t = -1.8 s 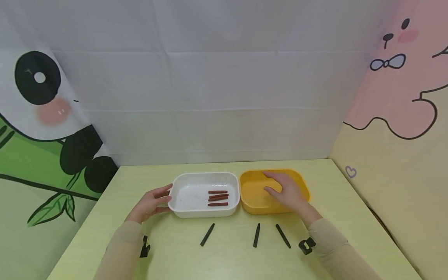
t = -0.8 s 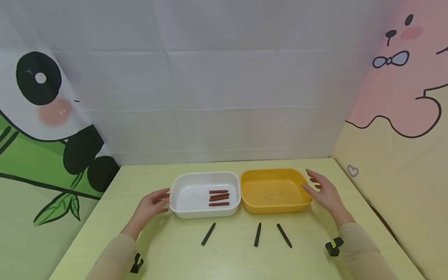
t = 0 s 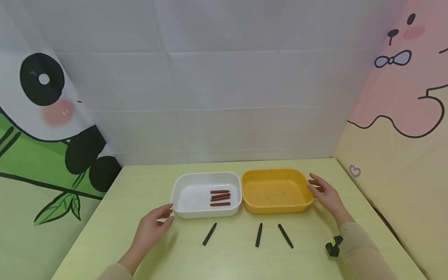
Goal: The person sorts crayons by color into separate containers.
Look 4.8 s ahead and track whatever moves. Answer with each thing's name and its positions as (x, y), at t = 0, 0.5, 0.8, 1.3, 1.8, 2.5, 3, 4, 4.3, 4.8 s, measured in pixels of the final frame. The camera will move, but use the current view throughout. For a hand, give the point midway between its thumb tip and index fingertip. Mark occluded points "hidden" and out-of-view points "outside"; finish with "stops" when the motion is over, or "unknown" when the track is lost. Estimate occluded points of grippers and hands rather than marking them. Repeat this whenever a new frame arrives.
black crayon: (210, 234) (210, 234) (210, 234) (210, 234) (210, 233) (217, 232) (237, 221) (268, 189) (265, 183) (262, 179)
left hand: (168, 210) (192, 226) (200, 230) (205, 230) (207, 231) (214, 232) (232, 221) (262, 188) (259, 182) (255, 179)

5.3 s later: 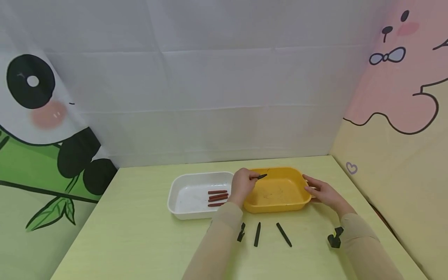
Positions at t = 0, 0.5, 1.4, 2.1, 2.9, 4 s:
black crayon: (259, 177) (262, 193) stops
left hand: (252, 177) (255, 175) (251, 188) (251, 205) (255, 233) (251, 238)

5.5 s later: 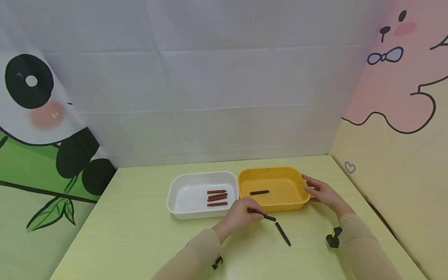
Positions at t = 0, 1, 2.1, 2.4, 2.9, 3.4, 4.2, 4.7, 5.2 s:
black crayon: (264, 215) (266, 187) (263, 188) hidden hidden hidden hidden hidden hidden
left hand: (258, 214) (259, 186) (257, 187) (256, 186) (267, 192) (283, 213) (284, 233) (281, 234) (279, 236)

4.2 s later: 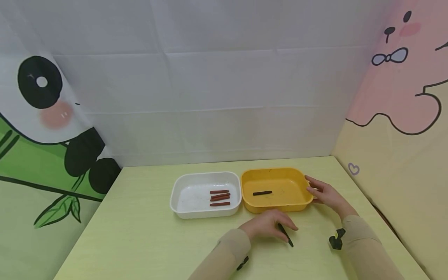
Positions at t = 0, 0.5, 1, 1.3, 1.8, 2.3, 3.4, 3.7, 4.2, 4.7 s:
black crayon: (286, 235) (285, 235) (286, 236) (286, 237) (290, 240) (297, 230) (267, 186) (266, 186) (264, 204) (264, 204)
left hand: (286, 234) (284, 235) (282, 237) (280, 238) (285, 240) (292, 230) (260, 185) (260, 186) (260, 186) (256, 189)

